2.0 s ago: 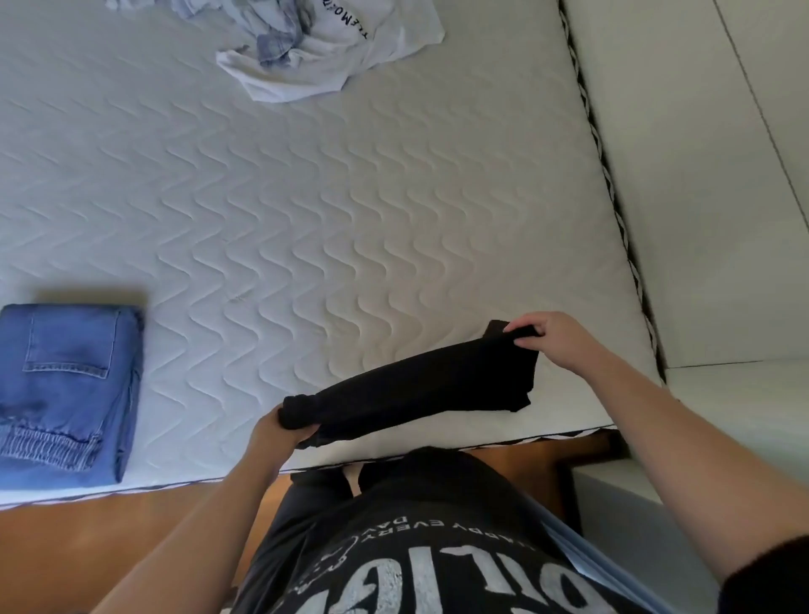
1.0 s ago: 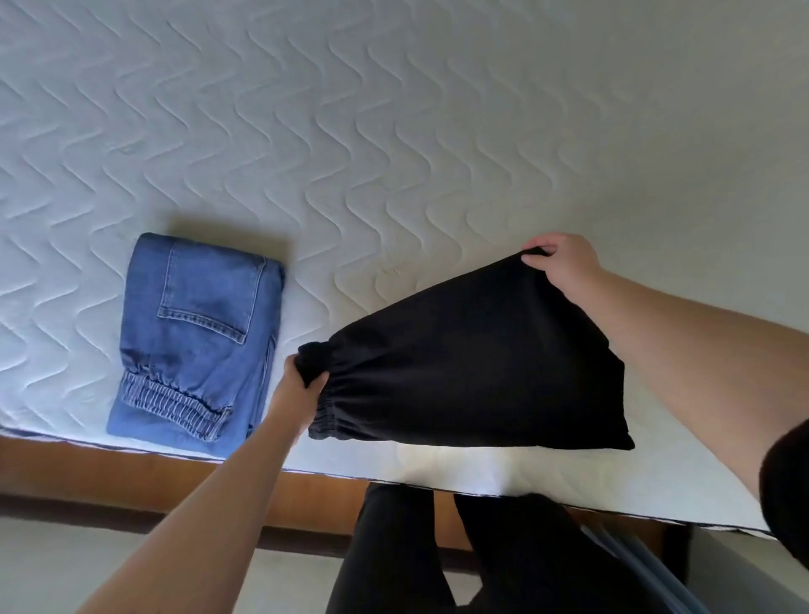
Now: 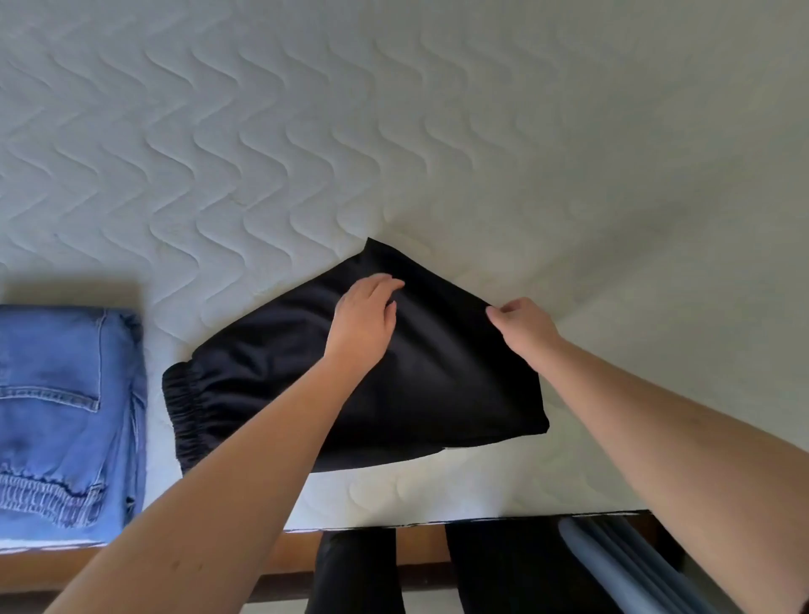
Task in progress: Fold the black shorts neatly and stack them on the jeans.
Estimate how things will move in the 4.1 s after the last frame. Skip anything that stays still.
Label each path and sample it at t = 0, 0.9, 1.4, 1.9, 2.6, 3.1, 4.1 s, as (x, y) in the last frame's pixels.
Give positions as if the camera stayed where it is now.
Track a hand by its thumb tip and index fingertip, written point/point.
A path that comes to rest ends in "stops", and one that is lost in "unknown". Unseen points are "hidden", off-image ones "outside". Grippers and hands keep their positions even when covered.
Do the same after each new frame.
black shorts: (379, 380) (375, 382) (371, 386) (381, 370) (380, 368) (376, 366) (383, 363)
left hand: (390, 302)/(397, 280) (383, 332)/(391, 325) (391, 277)/(385, 254) (397, 239)/(378, 244) (373, 232)/(372, 234) (386, 268)/(393, 245) (385, 239)/(383, 235)
right hand: (489, 307)/(499, 316) (513, 335)/(501, 337) (478, 288)/(482, 294) (503, 243)/(504, 254) (518, 260)/(520, 244) (467, 293)/(512, 268) (489, 257)/(502, 241)

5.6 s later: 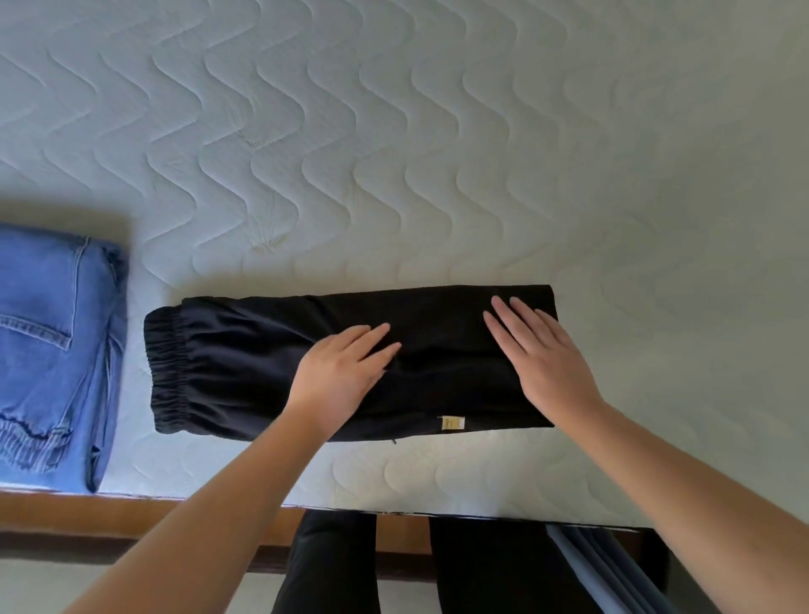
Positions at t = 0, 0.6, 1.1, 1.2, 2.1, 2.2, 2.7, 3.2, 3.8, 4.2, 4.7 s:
black shorts: (354, 363) (357, 366) (357, 366) (357, 366) (357, 366) (357, 366) (350, 366) (415, 360) (362, 373) (307, 365) (286, 369)
left hand: (378, 367)/(391, 343) (379, 317)/(376, 283) (395, 331)/(378, 288) (403, 336)/(392, 292) (253, 337)/(225, 297) (244, 340)/(217, 300) (386, 368)/(393, 324) (459, 371)/(467, 330) (293, 308)/(297, 281) (196, 309)/(216, 314) (162, 297)/(228, 319)
right hand: (533, 350)/(495, 310) (437, 327)/(441, 289) (510, 311)/(520, 274) (527, 305)/(539, 270) (451, 340)/(466, 297) (457, 338)/(470, 298) (513, 332)/(529, 343) (592, 337)/(598, 326) (419, 333)/(419, 289) (273, 365)/(274, 308) (215, 353)/(218, 321)

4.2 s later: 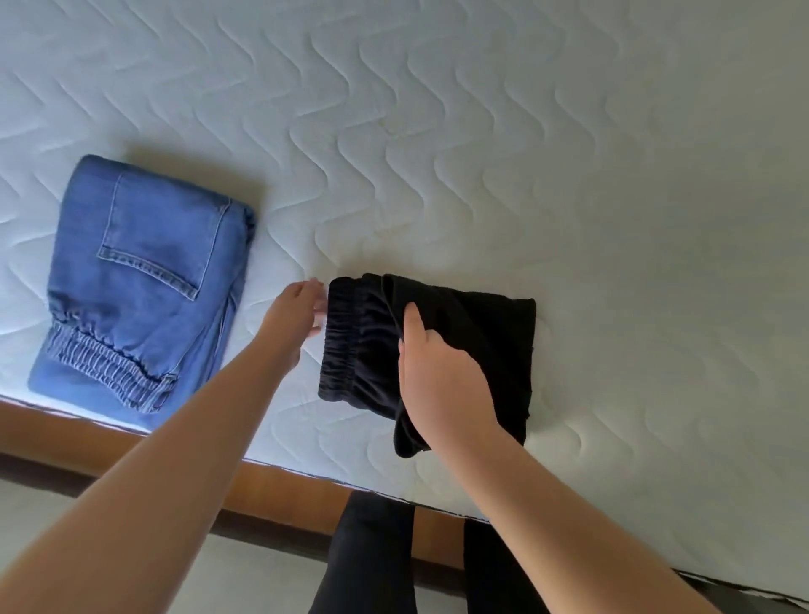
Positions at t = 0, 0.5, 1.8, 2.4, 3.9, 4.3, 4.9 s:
black shorts: (436, 354) (404, 355) (472, 339) (471, 338) (504, 353) (684, 581) hidden
left hand: (317, 282)/(329, 290) (304, 265)/(348, 297) (359, 402)/(392, 367) (447, 323)/(437, 280) (448, 339)/(405, 310) (504, 545)/(412, 443) unknown
right hand: (407, 349)/(417, 293) (354, 327)/(353, 297) (560, 434)/(546, 404) (471, 329)/(482, 288) (572, 338)/(598, 305) outside unknown

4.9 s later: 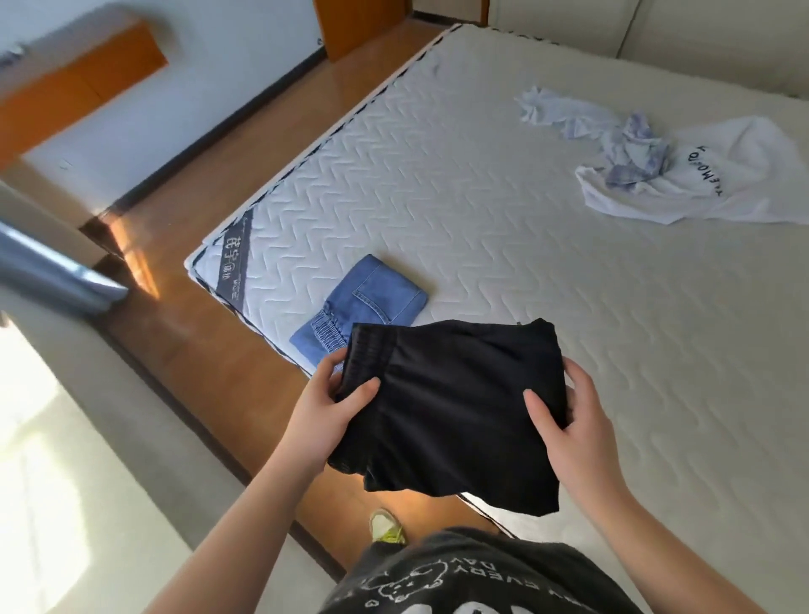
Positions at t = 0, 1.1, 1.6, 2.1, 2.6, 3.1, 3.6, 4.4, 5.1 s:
black shorts: (453, 409) (217, 318) (188, 266) (130, 228) (206, 223) (268, 211) (267, 225) (319, 287) (353, 313)
left hand: (379, 379)/(363, 351) (131, 313)/(125, 305) (116, 257)/(109, 252) (89, 206)/(90, 196) (192, 176)/(207, 165) (264, 165)/(280, 154) (288, 184)/(307, 177) (339, 251)/(362, 252) (377, 295)/(409, 284)
right hand: (526, 396)/(547, 361) (270, 280)/(273, 245) (233, 230)/(240, 202) (180, 209)/(175, 177) (244, 226)/(267, 212) (298, 225)/(320, 217) (260, 259)/(277, 264) (294, 320)/(298, 330) (344, 337)/(349, 363)

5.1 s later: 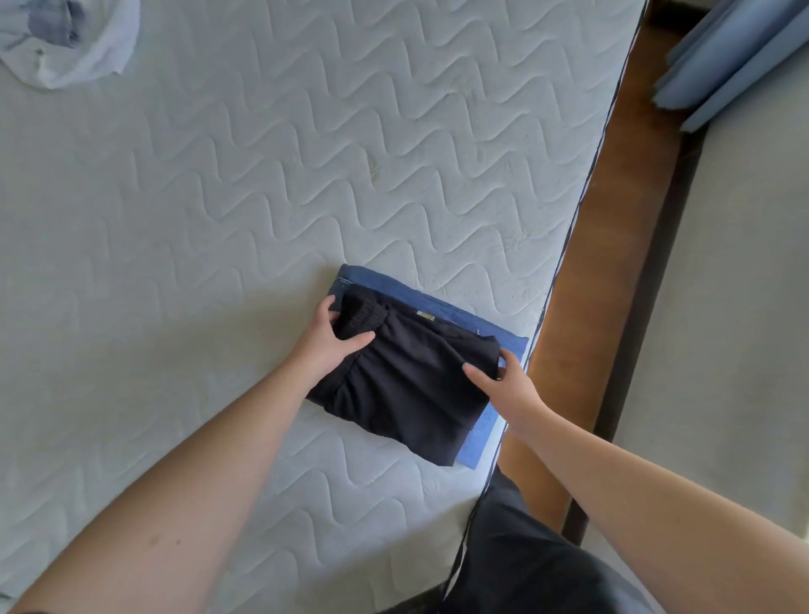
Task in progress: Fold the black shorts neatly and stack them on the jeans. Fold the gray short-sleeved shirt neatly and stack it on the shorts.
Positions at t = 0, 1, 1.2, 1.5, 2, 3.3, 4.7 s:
left hand: (374, 335)/(333, 297) (394, 343)/(390, 302) (395, 341)/(390, 301) (381, 349)/(376, 311) (354, 477)/(360, 427) outside outside
right hand: (462, 364)/(487, 350) (394, 384)/(420, 329) (413, 380)/(445, 327) (443, 396)/(481, 341) (461, 506)/(460, 449) outside outside

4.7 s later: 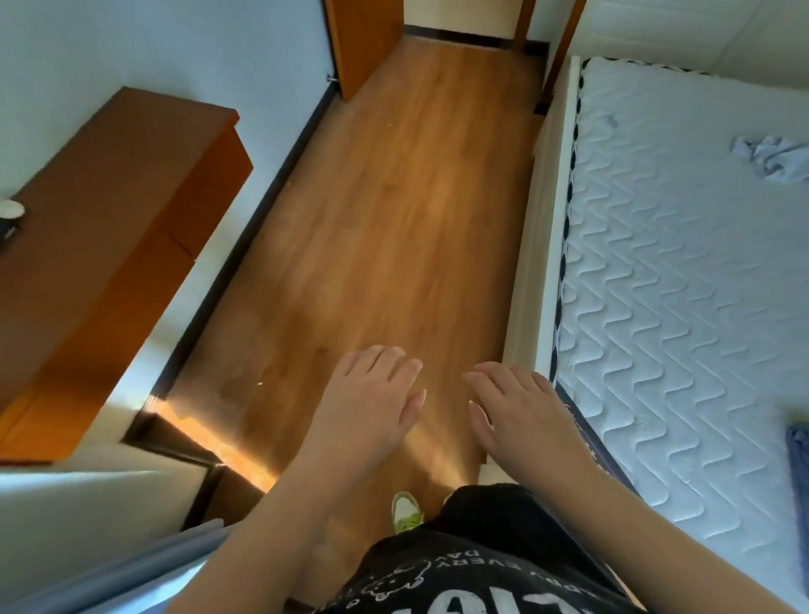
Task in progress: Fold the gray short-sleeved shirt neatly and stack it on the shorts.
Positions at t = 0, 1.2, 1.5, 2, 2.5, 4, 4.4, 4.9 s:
left hand: (419, 389)/(411, 368) (415, 144)/(413, 144) (390, 69)/(389, 72) (474, 7)/(476, 7) outside outside outside outside
right hand: (477, 408)/(472, 385) (464, 149)/(461, 145) (450, 90)/(453, 90) (514, 37)/(518, 32) outside outside outside outside

